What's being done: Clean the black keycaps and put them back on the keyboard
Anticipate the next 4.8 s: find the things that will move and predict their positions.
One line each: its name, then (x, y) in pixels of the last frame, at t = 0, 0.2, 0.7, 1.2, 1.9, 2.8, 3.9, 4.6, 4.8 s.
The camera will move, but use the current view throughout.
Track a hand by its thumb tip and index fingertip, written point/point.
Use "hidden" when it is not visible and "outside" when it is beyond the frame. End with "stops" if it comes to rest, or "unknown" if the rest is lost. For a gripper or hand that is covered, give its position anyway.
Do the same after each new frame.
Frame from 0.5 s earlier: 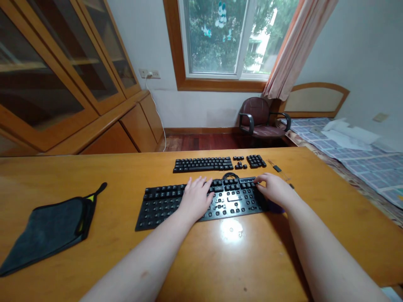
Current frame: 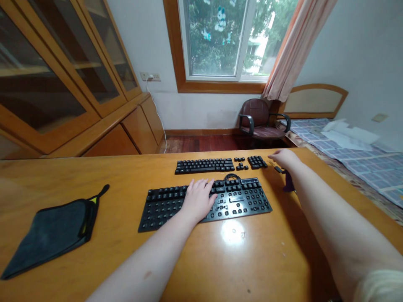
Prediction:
purple cleaning cloth: (288, 182) (279, 174) (277, 173) (277, 172) (227, 210) (224, 201) (222, 204) stops
long black keycap: (263, 162) (263, 162) (263, 160) (262, 159) (220, 185) (215, 186) stops
left hand: (215, 194)/(214, 181) (216, 195)/(215, 181) (215, 195)/(215, 181) (215, 195)/(215, 182) (218, 188)/(221, 186) (214, 186)/(217, 188) stops
right hand: (269, 158)/(273, 161) (263, 157)/(269, 161) (259, 157)/(264, 159) (261, 154)/(264, 155) (224, 186)/(223, 184) (228, 187)/(228, 179) (219, 190)/(219, 188) (216, 194)/(218, 188) (220, 188)/(222, 184)

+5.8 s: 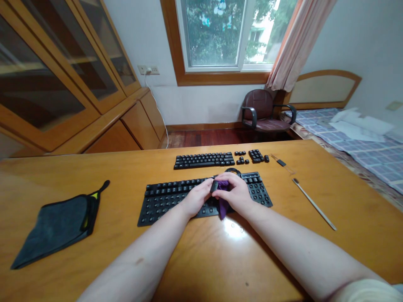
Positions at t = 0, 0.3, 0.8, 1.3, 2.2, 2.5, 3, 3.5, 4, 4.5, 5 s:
purple cleaning cloth: (223, 199) (224, 203) (218, 193) (218, 196) (217, 190) (219, 193) (216, 187) (215, 186) (219, 197) (219, 196) (229, 197)
long black keycap: (214, 186) (213, 182) (209, 177) (213, 184) (206, 183) (213, 188) (212, 189) (211, 189) (209, 182) (215, 186) (229, 169)
left hand: (216, 186)/(222, 185) (213, 183)/(217, 183) (208, 177)/(210, 178) (208, 187)/(213, 184) (206, 181)/(210, 188) (212, 185)/(216, 192) (213, 185)/(215, 193) (212, 185)/(215, 191) (209, 181)/(211, 185) (211, 185)/(214, 191) (222, 199)/(222, 181)
right hand: (213, 193)/(216, 182) (218, 185)/(216, 185) (220, 183)/(222, 179) (216, 189)/(222, 192) (221, 181)/(220, 179) (221, 185)/(216, 182) (219, 194)/(211, 188) (218, 196)/(210, 190) (223, 184)/(220, 173) (214, 196)/(212, 182) (229, 174)/(233, 164)

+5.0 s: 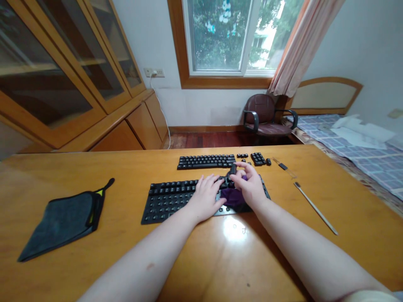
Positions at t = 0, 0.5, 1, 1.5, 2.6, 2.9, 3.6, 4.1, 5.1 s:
purple cleaning cloth: (232, 197) (291, 206) (289, 205) (289, 207) (290, 211) (289, 211) (282, 210) (279, 208) (283, 208)
long black keycap: (233, 170) (271, 183) (267, 190) (266, 190) (265, 189) (266, 188) (264, 186) (263, 186) (266, 190)
left hand: (225, 200)/(225, 182) (229, 216)/(227, 182) unknown
right hand: (232, 175)/(236, 165) (274, 187)/(270, 179) (270, 194)/(265, 185) (271, 192)/(265, 184) (266, 190)/(266, 186) (267, 192)/(266, 184) (263, 190)/(263, 185) (263, 187)/(265, 183) (266, 184)/(268, 189)

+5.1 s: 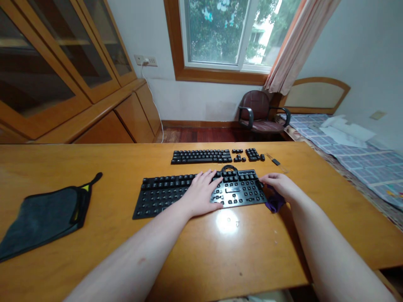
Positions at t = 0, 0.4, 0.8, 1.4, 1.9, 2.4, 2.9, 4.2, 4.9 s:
purple cleaning cloth: (275, 201) (273, 201) (272, 202) (273, 203) (277, 199) (277, 188) hidden hidden (264, 177)
small black keycap: hidden hidden hidden hidden hidden (256, 150) (257, 148) (257, 150) (178, 166)
right hand: (260, 179)/(261, 183) (258, 181)/(263, 185) (258, 181)/(263, 184) (254, 183)/(259, 183) (264, 172)/(265, 180) (271, 160)/(270, 162) (256, 147)/(258, 149) (257, 149)/(261, 153) (257, 153)/(256, 155)

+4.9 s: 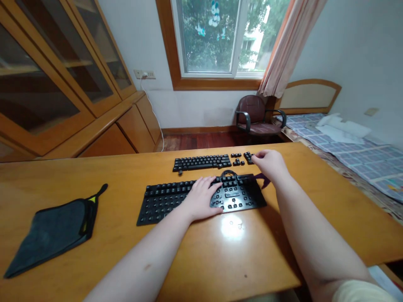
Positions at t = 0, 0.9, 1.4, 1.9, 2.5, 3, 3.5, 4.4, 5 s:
purple cleaning cloth: (263, 180) hidden hidden hidden hidden hidden (252, 175) hidden hidden
small black keycap: (180, 173) (180, 173) hidden hidden hidden (219, 185) (225, 192) stops
left hand: (222, 212)/(222, 184) (86, 178)/(77, 178) (74, 167)/(54, 165) (71, 175)/(76, 172) (170, 176)/(169, 173) (219, 180)/(219, 181) (226, 187)/(226, 189) stops
right hand: (255, 157)/(254, 159) (255, 165)/(256, 169) (254, 167)/(255, 170) (253, 168)/(254, 172) (252, 167)/(251, 170) (242, 170)/(238, 167) (218, 174)/(218, 172) stops

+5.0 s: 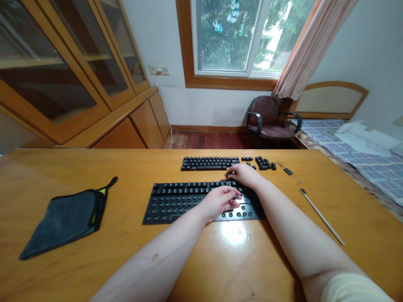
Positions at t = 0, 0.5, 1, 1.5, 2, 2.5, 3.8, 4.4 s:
small black keycap: (236, 197) (236, 197) (237, 197) (236, 196) (236, 197) (236, 197) (235, 195) (235, 189)
square black keycap: (227, 175) (229, 175) (228, 176) (225, 177) (230, 167) stops
left hand: (236, 192)/(237, 194) (237, 192)/(237, 194) (237, 193)/(238, 195) (237, 193)/(238, 195) (237, 193)/(238, 194) (236, 192)/(237, 194) (236, 193)/(236, 192) (235, 191)/(235, 184)
right hand: (229, 176)/(227, 174) (229, 176)/(231, 173) (231, 174)/(227, 174) (229, 178)/(223, 176) (233, 170)/(231, 166) (230, 171)/(229, 167) (236, 162)/(233, 161) (253, 190)/(251, 184)

